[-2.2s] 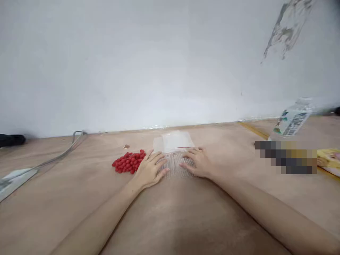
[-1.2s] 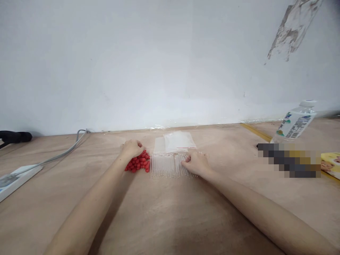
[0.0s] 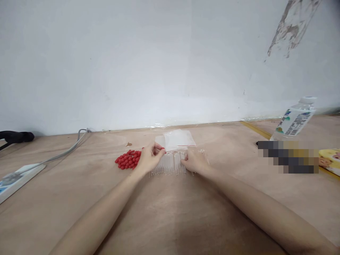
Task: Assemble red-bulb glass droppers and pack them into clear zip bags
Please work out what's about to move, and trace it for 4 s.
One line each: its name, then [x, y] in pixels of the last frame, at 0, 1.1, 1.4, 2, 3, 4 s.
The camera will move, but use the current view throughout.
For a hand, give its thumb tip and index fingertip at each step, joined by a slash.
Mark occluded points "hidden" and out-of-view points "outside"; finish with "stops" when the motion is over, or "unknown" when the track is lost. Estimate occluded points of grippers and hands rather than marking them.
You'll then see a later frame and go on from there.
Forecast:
red rubber bulb: [160, 149] [169, 162] [168, 162] [169, 163] [169, 163] [171, 164]
clear glass dropper tube: hidden [182, 161] hidden hidden [205, 147] [184, 162]
small bunch of clear glass tubes: hidden [219, 161] [219, 161] hidden [204, 160] [240, 165]
left hand: [164, 150]/[162, 150] [172, 164]/[174, 161] [171, 164]/[173, 162] [172, 165]/[173, 162] [171, 163]/[173, 161] [173, 165]/[176, 162]
right hand: [185, 160]/[187, 164] [185, 162]/[180, 161] [195, 153]/[191, 151] unknown

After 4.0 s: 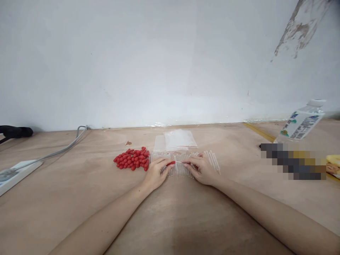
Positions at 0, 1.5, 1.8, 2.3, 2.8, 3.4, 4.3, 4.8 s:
small bunch of clear glass tubes: [212, 161] [212, 161] [212, 161] [212, 161] [212, 161] [212, 161] [212, 161] [233, 166]
left hand: [173, 165]/[176, 162] [176, 170]/[177, 170] [176, 165]/[175, 166] [176, 165]/[175, 164] [177, 165]/[175, 165] [178, 167]/[176, 168] [179, 171]/[179, 171] [178, 168]/[176, 166]
right hand: [186, 165]/[182, 164] [186, 167]/[180, 168] [185, 165]/[180, 164] [186, 163]/[182, 162] [183, 168]/[181, 166] [184, 167]/[180, 167] [184, 170]/[185, 173] unknown

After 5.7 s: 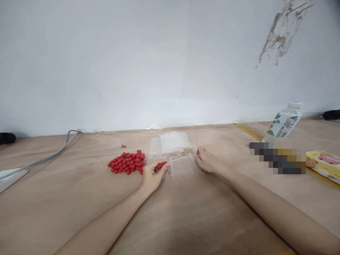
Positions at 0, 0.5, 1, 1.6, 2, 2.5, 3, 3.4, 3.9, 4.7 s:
red rubber bulb: [161, 165] [162, 165] [163, 165] [167, 167] [169, 168] [165, 164] [164, 165] [169, 166] [176, 161] [177, 164]
clear glass dropper tube: [179, 159] [179, 161] [179, 160] [181, 167] [182, 167] [182, 161] [185, 161] [187, 160] [190, 159] [189, 162]
left hand: [168, 165]/[168, 163] [168, 166]/[168, 162] [169, 166]/[169, 162] [171, 169]/[172, 165] [169, 168]/[171, 166] [167, 165]/[166, 160] [167, 165]/[168, 163] [169, 168]/[173, 167] [177, 162]/[179, 160] [179, 165]/[181, 164]
right hand: [197, 155]/[198, 156] [200, 151]/[202, 151] [201, 147]/[203, 150] [185, 169]/[188, 174] [186, 165]/[191, 177] [186, 163]/[183, 164] [192, 156]/[190, 155] [207, 147]/[206, 149] [194, 161]/[192, 161] [192, 163]/[190, 164]

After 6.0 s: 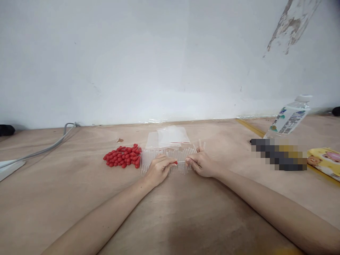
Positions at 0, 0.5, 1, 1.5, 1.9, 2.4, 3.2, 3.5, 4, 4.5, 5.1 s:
red rubber bulb: [175, 163] [172, 160] [173, 161] [172, 162] [170, 159] [171, 163] [173, 163] [184, 143] [206, 145] stops
clear glass dropper tube: [184, 162] [183, 160] [184, 160] [184, 161] [183, 159] [184, 162] [184, 162] [195, 148] [210, 153] [209, 156] [209, 156]
left hand: [175, 164]/[179, 162] [174, 162]/[177, 160] [176, 162]/[177, 161] [176, 164]/[177, 164] [175, 161]/[176, 159] [175, 164]/[176, 162] [176, 166]/[179, 164] [170, 163]/[170, 150] [165, 168]/[169, 161] [165, 169]/[169, 162] [139, 148]/[134, 150]
right hand: [187, 159]/[188, 167] [185, 160]/[187, 163] [186, 160]/[187, 163] [185, 161]/[191, 168] [185, 159]/[184, 163] [186, 161]/[187, 165] [182, 162]/[186, 170] [196, 149]/[199, 155] [207, 150]/[213, 158] [206, 160]/[213, 162] [202, 151]/[206, 154]

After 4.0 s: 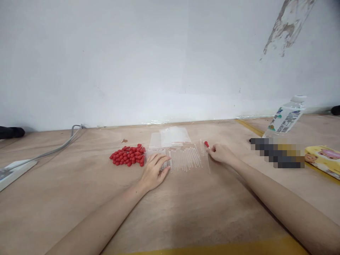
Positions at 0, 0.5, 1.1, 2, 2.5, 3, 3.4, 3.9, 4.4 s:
red rubber bulb: hidden hidden [136, 148] [157, 150] [164, 165] [166, 168] [170, 174] [167, 173] [164, 168]
clear glass dropper tube: hidden hidden [202, 146] [183, 161] [179, 163] [177, 169] [179, 172] [179, 172] [177, 167]
left hand: [168, 166]/[171, 159] [168, 167]/[171, 160] [143, 147]/[139, 149] [155, 152]/[155, 147] [167, 167]/[169, 164] [168, 170]/[170, 169] [170, 175]/[173, 173] [171, 175]/[172, 174] [169, 171]/[170, 167]
right hand: [207, 149]/[213, 156] [207, 158]/[213, 161] [203, 150]/[206, 153] [186, 162]/[183, 161] [183, 166]/[180, 164] [180, 171]/[178, 170] [182, 172]/[180, 172] [181, 172]/[182, 175] [180, 168]/[178, 166]

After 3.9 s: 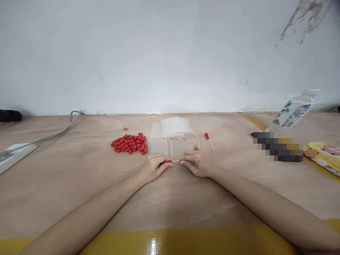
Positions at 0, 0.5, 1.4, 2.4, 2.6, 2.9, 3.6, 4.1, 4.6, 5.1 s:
red rubber bulb: [168, 161] [164, 156] [168, 157] [203, 134] [203, 133] [202, 133] [207, 135] stops
clear glass dropper tube: [180, 161] [178, 156] [176, 157] [207, 144] [207, 143] [207, 143] hidden hidden hidden hidden
clear glass dropper tube: hidden hidden hidden hidden hidden hidden hidden hidden [200, 139] [191, 145]
left hand: [172, 164]/[172, 163] [170, 160]/[170, 156] [170, 158]/[172, 153] unknown
right hand: [182, 161]/[182, 164] [181, 157]/[178, 155] [179, 156]/[180, 158] [206, 137]/[210, 142] [205, 135]/[208, 137] [203, 136]/[207, 139] [207, 137]/[207, 140] [202, 138]/[203, 141] [201, 138]/[204, 141] [191, 148]/[186, 144]

